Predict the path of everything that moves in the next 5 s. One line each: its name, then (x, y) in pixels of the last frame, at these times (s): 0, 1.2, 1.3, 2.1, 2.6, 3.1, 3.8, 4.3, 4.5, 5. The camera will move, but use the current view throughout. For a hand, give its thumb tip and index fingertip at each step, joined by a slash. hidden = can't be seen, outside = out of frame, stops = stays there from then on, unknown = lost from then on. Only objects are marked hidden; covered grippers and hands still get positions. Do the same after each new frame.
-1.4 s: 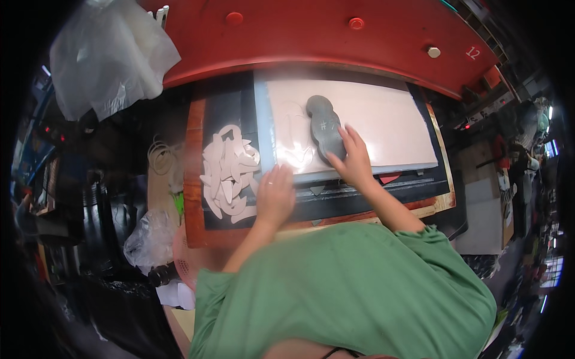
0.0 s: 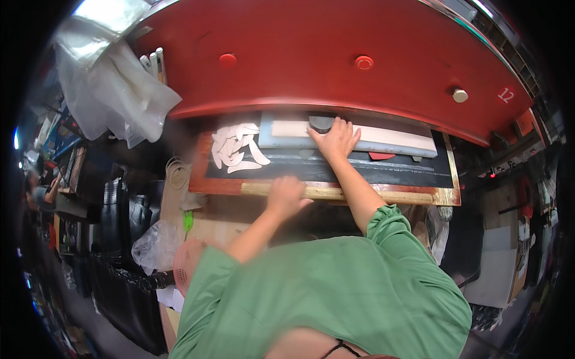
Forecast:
dark grey sole-shaped cutting die: (322, 122) hidden hidden hidden (323, 127) (320, 134) (350, 131) (352, 105) (352, 105) hidden
wood-framed sliding press tray: (323, 151) (330, 134) (330, 133) (330, 134) (329, 157) (331, 164) (331, 164) (331, 164) (335, 146) (340, 120)
left hand: (309, 202)/(302, 190) (310, 174)/(303, 163) (309, 172)/(302, 162) (310, 170)/(304, 158) (312, 205)/(302, 198) (318, 197)/(314, 173) (318, 199)/(315, 174) (319, 195)/(315, 171) (317, 174)/(313, 151) (322, 156)/(317, 142)
right hand: (312, 131)/(338, 119) (445, 92)/(448, 97) (444, 93)/(447, 98) (388, 163)/(391, 161) (377, 168)/(382, 163) (310, 156)/(320, 130) (347, 151)/(353, 133) (359, 193)/(371, 174) (353, 207)/(361, 193) (427, 87)/(427, 92)

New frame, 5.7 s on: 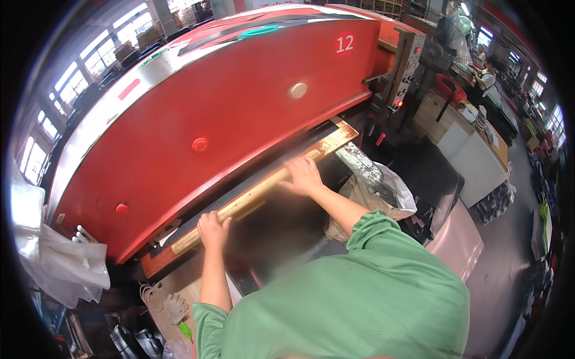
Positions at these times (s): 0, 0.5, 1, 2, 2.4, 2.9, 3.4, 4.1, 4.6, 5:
dark grey sole-shaped cutting die: hidden hidden (237, 207) (271, 217) (264, 223) (278, 210) (287, 209) (265, 180) stops
wood-framed sliding press tray: (250, 181) (242, 192) (248, 227) (259, 255) (259, 255) (259, 255) (259, 255) (258, 225) (243, 193) (249, 188)
left hand: (229, 219)/(215, 214) (238, 230)/(225, 226) (263, 260)/(247, 246) (295, 283)/(278, 268) (294, 282)/(278, 267) (294, 281)/(278, 267) (293, 281)/(278, 266) (278, 268)/(266, 255) (260, 232)/(248, 228) (255, 227)/(242, 223)
right hand: (282, 184)/(287, 164) (290, 188)/(300, 176) (247, 205)/(252, 180) (274, 199)/(271, 182) (272, 229)/(267, 193) (274, 214)/(276, 185) (286, 218)/(287, 188) (310, 254)/(311, 246) (295, 88)/(300, 91) (286, 175)/(294, 174)

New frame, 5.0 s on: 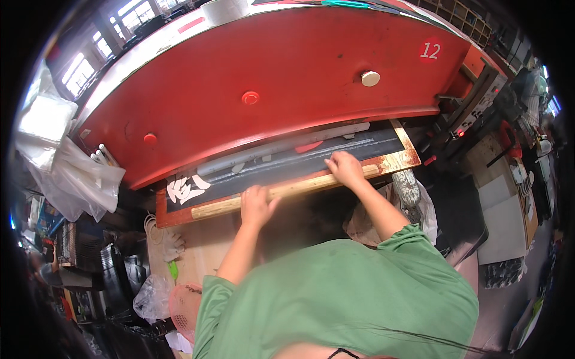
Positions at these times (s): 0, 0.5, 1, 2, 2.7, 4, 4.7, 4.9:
dark grey sole-shaped cutting die: (304, 158) (304, 158) (304, 158) (309, 185) (340, 180) hidden hidden hidden
wood-framed sliding press tray: (286, 160) (280, 165) (279, 192) (287, 224) (287, 224) (306, 156) (298, 147) (297, 152)
left hand: (278, 200)/(267, 192) (279, 201)/(266, 193) (294, 239)/(282, 226) (308, 262)/(299, 238) (308, 261)/(299, 238) (290, 203)/(282, 192) (282, 185)/(273, 173) (283, 184)/(274, 172)
right hand: (327, 160)/(336, 162) (325, 170)/(334, 172) (323, 161)/(332, 153) (306, 202)/(319, 168) (338, 187)/(350, 163) (329, 142)/(334, 140) (323, 158)/(329, 159) (324, 157)/(330, 161)

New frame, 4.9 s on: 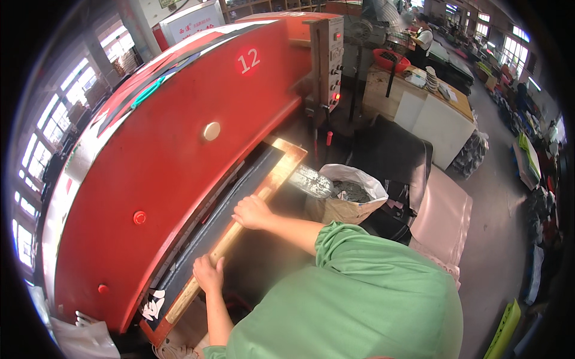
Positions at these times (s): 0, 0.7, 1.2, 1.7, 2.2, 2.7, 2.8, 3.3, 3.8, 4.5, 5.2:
dark grey sole-shaped cutting die: hidden (224, 200) (253, 218) (278, 186) (295, 174) (271, 199) (271, 199) (270, 200) (274, 202) (269, 215) (242, 185)
wood-framed sliding press tray: (214, 226) (228, 249) (252, 267) (252, 267) (252, 267) (252, 267) (252, 267) (252, 267) (252, 267) (252, 267) (251, 259)
left hand: (222, 260)/(208, 256) (257, 283)/(249, 289) (281, 298)/(256, 285) (283, 299)/(260, 288) (283, 299)/(260, 288) (282, 299)/(259, 287) (281, 298)/(259, 287) (278, 298)/(255, 287) (275, 298)/(253, 286) (267, 312)/(246, 298) (317, 313)/(301, 308)
right hand: (235, 217)/(242, 215) (252, 222)/(259, 213) (253, 237)/(249, 211) (271, 201)/(274, 176) (287, 190)/(292, 165) (273, 214)/(271, 189) (273, 214)/(270, 189) (269, 215)/(270, 185) (296, 228)/(299, 197) (295, 237)/(296, 209) (322, 224)/(317, 205)

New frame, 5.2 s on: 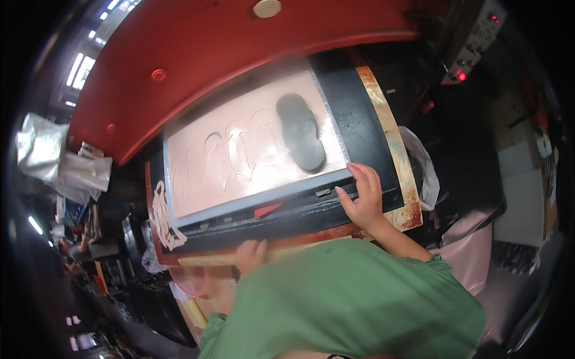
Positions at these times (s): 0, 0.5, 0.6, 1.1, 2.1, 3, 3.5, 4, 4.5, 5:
dark grey sole-shaped cutting die: (300, 133) (300, 133) (300, 133) (300, 133) (300, 133) (359, 131) (373, 146) stops
wood-framed sliding press tray: (265, 162) (254, 140) (248, 130) (238, 119) (240, 147) (246, 191) stops
glossy pale pink sheet: (250, 144) (250, 144) (250, 144) (250, 144) (250, 144) (241, 164) (234, 166) (234, 162) (222, 156) (222, 148)
left hand: (274, 254)/(264, 240) (280, 204)/(265, 197) (274, 187)/(260, 182) (262, 147)/(250, 141) (270, 201)/(258, 196) (285, 224)/(279, 221) (289, 190)/(291, 186) (262, 164)/(272, 165) (222, 152)/(227, 145) (227, 149)/(228, 130)
right hand: (340, 188)/(350, 166) (307, 35)/(314, 35) (278, 8)/(289, 12) (284, 36)/(296, 37) (313, 164)/(321, 158) (345, 131)/(351, 101) (367, 158)/(377, 146) (268, 169)/(281, 149) (281, 141)/(306, 113) (242, 153)/(256, 111)

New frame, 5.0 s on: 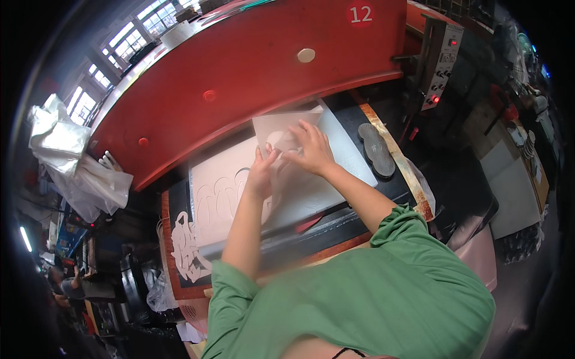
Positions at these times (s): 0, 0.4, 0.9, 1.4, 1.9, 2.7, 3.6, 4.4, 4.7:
left hand: (272, 153)/(269, 141) (271, 141)/(280, 138) (254, 144)/(267, 132) (239, 141)/(248, 128) (233, 139)/(244, 126) (249, 142)/(253, 138) (261, 157)/(267, 158) (251, 152)/(258, 153) (253, 157)/(259, 158)
right hand: (283, 157)/(293, 126) (286, 145)/(295, 131) (328, 107)/(318, 111) (287, 127)/(298, 130) (284, 161)/(291, 136) (281, 149)/(277, 145) (288, 168)/(290, 178) (310, 178)/(302, 166) (304, 174)/(303, 168)

